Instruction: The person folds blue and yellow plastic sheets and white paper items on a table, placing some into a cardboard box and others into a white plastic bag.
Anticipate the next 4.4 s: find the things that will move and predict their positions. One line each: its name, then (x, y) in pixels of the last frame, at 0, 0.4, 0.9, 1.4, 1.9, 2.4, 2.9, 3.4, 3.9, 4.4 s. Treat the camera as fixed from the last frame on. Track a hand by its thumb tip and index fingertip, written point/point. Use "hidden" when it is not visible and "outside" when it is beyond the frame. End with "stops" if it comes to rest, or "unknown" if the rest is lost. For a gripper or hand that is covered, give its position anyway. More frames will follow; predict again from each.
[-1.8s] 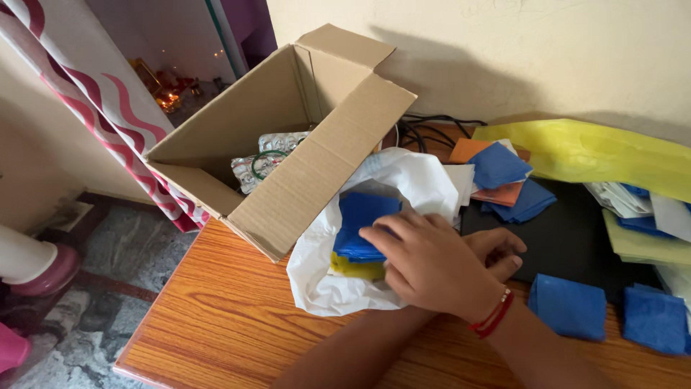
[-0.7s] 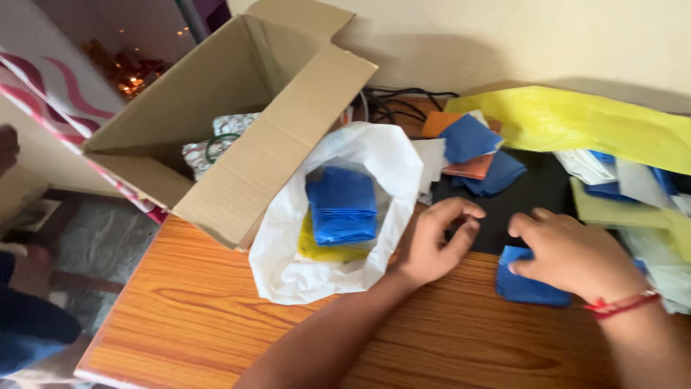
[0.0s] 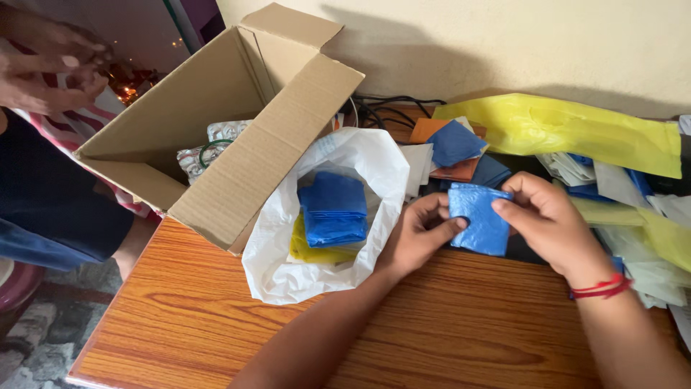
folded blue plastic sheet: (479, 218) (454, 193) (453, 206) (471, 203) (468, 209) (459, 209) (453, 202) (470, 207) (473, 219) (475, 225)
left hand: (465, 223)/(465, 207) (457, 217)/(451, 205) (442, 212)/(440, 186) (440, 212)/(443, 204) (440, 209)/(445, 199) (457, 216)/(456, 207) (457, 214)/(452, 200) (456, 213)/(443, 191) (455, 214)/(454, 218) (451, 210)/(453, 216)
right hand: (493, 204)/(502, 206) (453, 229)/(462, 199) (480, 214)/(478, 191) (511, 207)/(500, 171) (494, 206)/(489, 191) (462, 213)/(467, 199) (453, 229)/(459, 195) (480, 210)/(477, 195) (489, 213)/(487, 212) (489, 213)/(495, 218)

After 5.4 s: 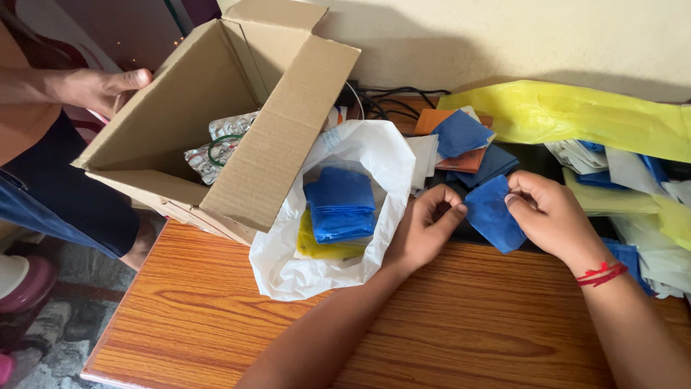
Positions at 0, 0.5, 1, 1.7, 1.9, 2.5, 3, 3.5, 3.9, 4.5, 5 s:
folded blue plastic sheet: (496, 213) (493, 213) (481, 220) (335, 195) (348, 182) stops
folded blue plastic sheet: (462, 133) (462, 133) (462, 133) (462, 133) (462, 133) (458, 138) (480, 140) (470, 179) (463, 198) (466, 200) (463, 190)
left hand: (464, 209)/(458, 213) (467, 210)/(459, 208) (466, 211)/(460, 194) (463, 219)/(466, 209) (456, 221)/(455, 207) (463, 217)/(466, 213) (465, 217)/(467, 212) (465, 214)/(431, 162) (461, 207)/(465, 209) (472, 228)/(473, 214) (441, 199)/(454, 183)
right hand: (505, 199)/(511, 204) (502, 200)/(507, 207) (488, 215)/(484, 206) (339, 222)/(338, 201) (401, 185)/(400, 172) (479, 150)/(482, 130) (507, 138)/(508, 124) (503, 148)/(485, 146) (491, 167)/(475, 130) (481, 176)/(469, 128) (489, 179)/(470, 150)

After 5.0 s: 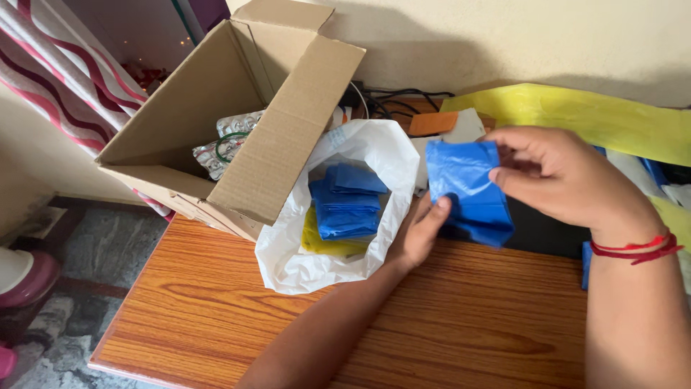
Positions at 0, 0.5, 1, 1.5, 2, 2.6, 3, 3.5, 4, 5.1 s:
folded blue plastic sheet: (469, 190) (491, 175) (485, 185) (485, 178) (471, 183) (491, 182) (492, 188) (476, 189) (478, 180) (458, 201)
left hand: (446, 199)/(459, 184) (476, 228)/(483, 208) (447, 235)/(456, 170) (460, 218)/(463, 195) (455, 197)/(454, 189) (445, 227)/(461, 182) (447, 220)/(454, 173) (458, 212)/(443, 168) (454, 202)/(455, 185) (438, 187)/(446, 186)
right hand: (494, 179)/(477, 150) (527, 126)/(520, 120) (517, 157)/(516, 157) (509, 145)/(505, 143) (496, 161)/(473, 154) (516, 137)/(510, 134) (513, 145)/(507, 145) (490, 163)/(477, 156) (497, 153)/(493, 147) (467, 192)/(457, 180)

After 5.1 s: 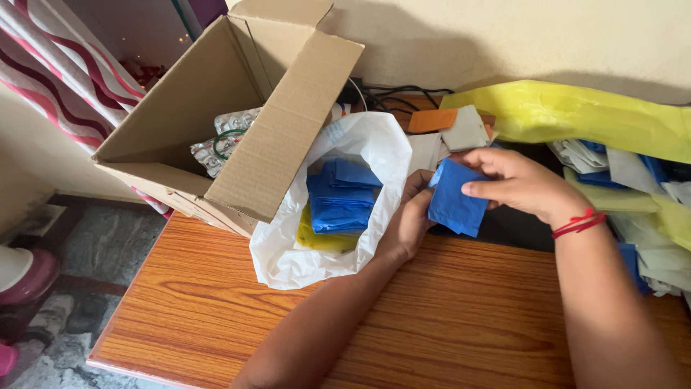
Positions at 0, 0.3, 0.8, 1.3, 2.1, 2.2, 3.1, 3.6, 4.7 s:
folded blue plastic sheet: (458, 198) (463, 183) (469, 188) (358, 169) (351, 179) stops
folded white sheet: (466, 129) (466, 129) (466, 129) (466, 129) (466, 129) (466, 129) (467, 134) (486, 129) (478, 192)
left hand: (437, 183)/(445, 183) (453, 191)/(452, 184) (444, 196)/(444, 185) (445, 205)/(450, 185) (456, 206)/(460, 196) (457, 205)/(462, 196) (461, 207)/(466, 199) (458, 205)/(463, 195) (463, 203)/(459, 186)
right hand: (467, 188)/(456, 177) (472, 172)/(471, 172) (494, 185)/(485, 186) (381, 185)/(386, 181) (474, 144)/(472, 136) (496, 156)/(493, 142) (468, 183)/(458, 148) (495, 149)/(502, 140) (500, 196)/(495, 177)

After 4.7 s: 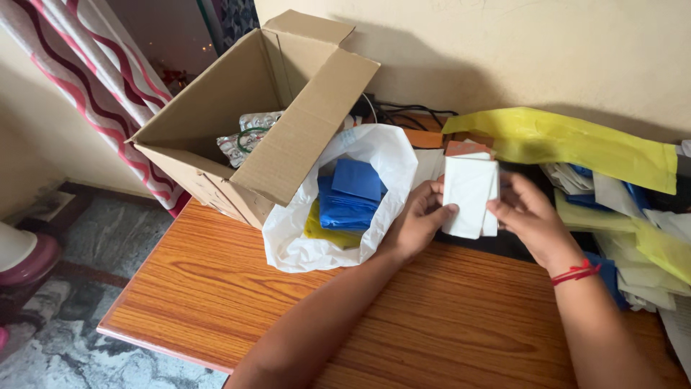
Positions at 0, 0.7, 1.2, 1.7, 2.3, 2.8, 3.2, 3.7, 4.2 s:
folded white sheet: (470, 196) (458, 204) (461, 205) (465, 203) (465, 201) (470, 203) (485, 197) (491, 204) (477, 213)
left hand: (457, 207)/(454, 193) (472, 230)/(451, 173) (464, 229)/(454, 173) (458, 223)/(448, 174) (459, 213)/(447, 171) (454, 215)/(448, 176) (456, 208)/(453, 176) (489, 251)/(472, 179) (491, 247)/(456, 166)
right hand: (490, 203)/(487, 186) (462, 244)/(455, 203) (470, 237)/(460, 205) (496, 213)/(484, 190) (497, 201)/(493, 179) (485, 207)/(487, 180) (520, 193)/(514, 172) (508, 196)/(494, 182) (494, 203)/(477, 194)

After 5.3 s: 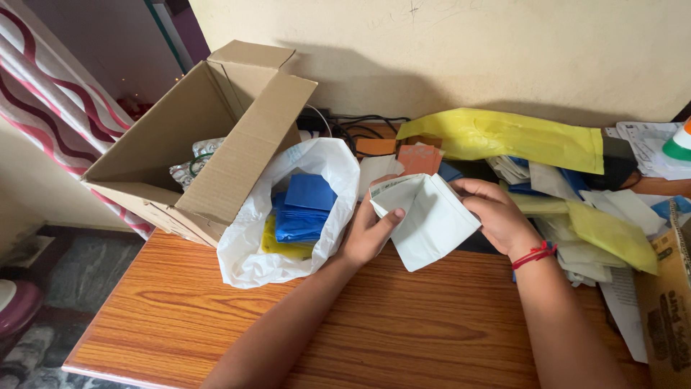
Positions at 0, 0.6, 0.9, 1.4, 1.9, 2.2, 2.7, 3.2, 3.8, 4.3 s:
folded white sheet: (426, 217) (437, 212) (447, 216) (438, 216) (430, 208) (419, 204) (421, 193) (464, 180) (426, 202) (420, 205)
left hand: (402, 210)/(395, 178) (394, 198)/(391, 178) (432, 246)/(414, 177) (391, 202)/(397, 194) (375, 193)/(382, 184) (379, 195)/(394, 187) (376, 196)/(387, 181) (375, 197)/(384, 181) (382, 199)/(397, 184) (415, 231)/(411, 205)
right hand: (461, 203)/(443, 191) (475, 198)/(458, 188) (474, 199)/(456, 190) (490, 176)/(471, 173) (462, 197)/(469, 170) (430, 222)/(443, 185) (464, 201)/(470, 202) (538, 168)/(532, 153) (431, 226)/(440, 188) (451, 197)/(461, 177)

